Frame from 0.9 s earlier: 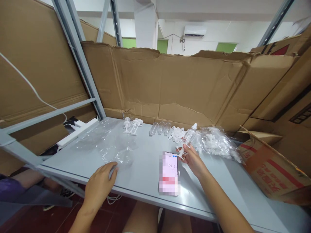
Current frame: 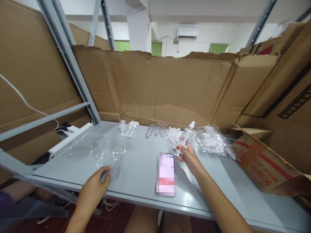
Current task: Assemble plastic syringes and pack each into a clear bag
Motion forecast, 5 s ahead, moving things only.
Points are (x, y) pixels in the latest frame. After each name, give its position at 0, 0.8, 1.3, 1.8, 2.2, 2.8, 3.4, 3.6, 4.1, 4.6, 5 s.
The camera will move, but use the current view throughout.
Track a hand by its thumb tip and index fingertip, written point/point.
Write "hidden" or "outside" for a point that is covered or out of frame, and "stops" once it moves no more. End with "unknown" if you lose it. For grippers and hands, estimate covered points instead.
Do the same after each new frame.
clear syringe with white plunger: (185, 138) (185, 139) (182, 137) (169, 149) (170, 146) (170, 145) (167, 142) (166, 142) (166, 145) (162, 141) (156, 142)
clear plastic bag: (108, 157) (116, 132) (154, 124) (155, 130) (143, 130) (156, 130) (155, 126) (153, 124) (158, 132) (151, 133) (149, 137)
left hand: (109, 173)/(110, 169) (112, 150)/(112, 147) (154, 136)/(156, 136) (153, 140)/(153, 142) (161, 146)/(161, 148) (166, 152)/(169, 148) (152, 135)/(148, 128) (153, 136)/(154, 131) (164, 147)/(165, 145) (159, 142)/(159, 141) (165, 147)/(167, 145)
right hand: (180, 144)/(179, 143) (180, 144)/(179, 143) (181, 143)/(183, 141) (175, 154)/(174, 155) (174, 153)/(175, 146) (174, 151)/(174, 144) (173, 152)/(173, 141) (172, 154)/(172, 143) (172, 155)/(171, 145) (182, 147)/(180, 139) (175, 149)/(176, 145)

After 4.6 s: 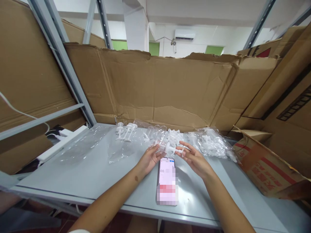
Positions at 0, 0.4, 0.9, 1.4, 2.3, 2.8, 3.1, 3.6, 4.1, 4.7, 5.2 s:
clear syringe with white plunger: (163, 146) (156, 146) (148, 147) (147, 149) (171, 143) (182, 150) (189, 145) (178, 156) (178, 153) (182, 150) (198, 137)
clear plastic bag: (152, 138) (149, 143) (146, 148) (146, 149) (174, 139) (188, 144) (195, 133) (177, 149) (171, 144) (175, 141) (192, 126)
left hand: (160, 146)/(159, 145) (166, 152)/(168, 149) (165, 150)/(166, 146) (165, 151)/(167, 151) (158, 144)/(160, 140) (167, 153)/(170, 146) (155, 144)/(162, 138) (169, 155)/(172, 151) (165, 150)/(169, 150) (169, 155)/(174, 153) (172, 147)/(173, 138)
right hand: (184, 152)/(181, 143) (176, 154)/(177, 149) (180, 152)/(176, 151) (170, 170)/(168, 148) (201, 140)/(192, 136) (187, 148)/(181, 142) (188, 149)/(183, 141) (178, 158)/(174, 147) (177, 155)/(174, 151) (182, 156)/(182, 149) (197, 145)/(200, 138)

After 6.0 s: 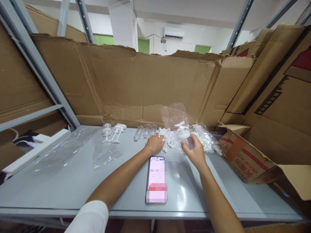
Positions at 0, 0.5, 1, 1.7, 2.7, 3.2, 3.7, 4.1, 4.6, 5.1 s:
clear syringe with white plunger: (185, 135) (182, 136) (179, 139) (171, 154) (172, 152) (189, 134) (189, 134) (183, 136) (175, 147) (192, 132)
clear plastic bag: (178, 124) (175, 125) (173, 132) (164, 150) (163, 146) (185, 122) (184, 123) (179, 133) (169, 143) (187, 127)
handful of white syringe tips: hidden (161, 139) (156, 139) (143, 131) (150, 145) (175, 143) (176, 145) (179, 159) (174, 167) hidden
handful of white syringe tips: hidden hidden hidden hidden hidden hidden (168, 144) (155, 125) (158, 130) hidden
left hand: (164, 142)/(162, 138) (163, 143)/(161, 139) (158, 140)/(156, 140) (144, 129)/(145, 129) (142, 129)/(142, 125) (147, 133)/(150, 131) (166, 152)/(170, 151) (157, 128)/(156, 121) (156, 123)/(160, 121) (170, 143)/(171, 135)
right hand: (183, 142)/(185, 134) (182, 143)/(183, 135) (180, 144)/(182, 141) (173, 162)/(170, 158) (172, 159)/(169, 153) (184, 143)/(188, 133) (185, 141)/(188, 133) (182, 142)/(183, 142) (174, 152)/(172, 145) (190, 137)/(189, 135)

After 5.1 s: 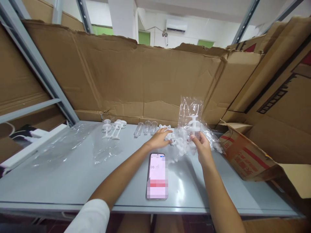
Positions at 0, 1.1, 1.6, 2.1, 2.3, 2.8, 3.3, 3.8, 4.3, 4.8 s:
clear syringe with white plunger: (194, 129) (198, 128) (184, 138) (177, 142) (174, 143) (178, 141) (182, 141) (204, 130) (191, 132) (170, 146)
clear plastic bag: (190, 124) (194, 123) (178, 135) (171, 141) (171, 141) (173, 139) (175, 138) (199, 122) (186, 127) (167, 139)
handful of white syringe tips: (168, 136) (164, 135) (155, 114) (156, 111) (156, 112) (157, 114) (160, 112) hidden hidden hidden
left hand: (171, 140)/(172, 132) (166, 141)/(166, 141) (157, 113)/(158, 113) (159, 114)/(161, 112) (159, 115)/(160, 114) (159, 117)/(161, 116) (158, 116)/(160, 117) (163, 135)/(163, 136) (168, 132)/(170, 130) (164, 138)/(165, 132)
right hand: (192, 135)/(191, 133) (193, 135)/(193, 133) (182, 142)/(182, 140) unknown

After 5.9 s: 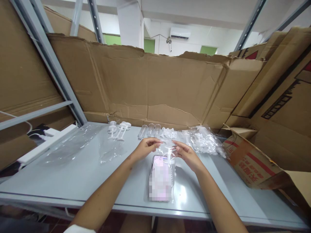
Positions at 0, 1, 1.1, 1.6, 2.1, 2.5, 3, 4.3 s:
clear syringe with white plunger: (170, 165) (171, 169) (172, 169) (172, 168) (173, 162) (172, 158) (175, 156) (170, 153)
clear plastic bag: (164, 163) (164, 167) (164, 167) (166, 164) (168, 160) (167, 159) (171, 156) (166, 152)
left hand: (161, 144)/(163, 143) (157, 147)/(161, 151) (158, 147)/(161, 151) (161, 148)/(162, 136) (166, 149)/(168, 148) (165, 146)/(167, 144) (163, 144)/(167, 142) (164, 144)/(165, 146)
right hand: (177, 147)/(173, 142) (182, 142)/(176, 140) (181, 142)/(175, 142) (179, 145)/(179, 141) (185, 141)/(184, 137) (178, 149)/(172, 147) (181, 143)/(174, 141) (189, 140)/(179, 137)

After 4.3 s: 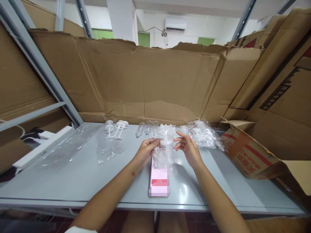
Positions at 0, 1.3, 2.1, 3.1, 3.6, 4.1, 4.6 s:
clear syringe with white plunger: (168, 149) (169, 149) (201, 122) (205, 129) (208, 133) (211, 132) (213, 133)
clear plastic bag: (164, 149) (166, 151) (197, 123) (204, 130) (208, 134) (209, 133) (211, 133)
clear plastic bag: (109, 151) (109, 151) (109, 151) (109, 151) (105, 146) (94, 146) (88, 137)
left hand: (160, 141)/(162, 142) (161, 141)/(164, 139) (148, 132)/(148, 126) (108, 144)/(106, 138) (102, 149)/(94, 139) (104, 141)/(103, 134) (129, 134)/(129, 132)
right hand: (186, 136)/(176, 133) (176, 142)/(169, 137) (201, 132)/(204, 131) unknown

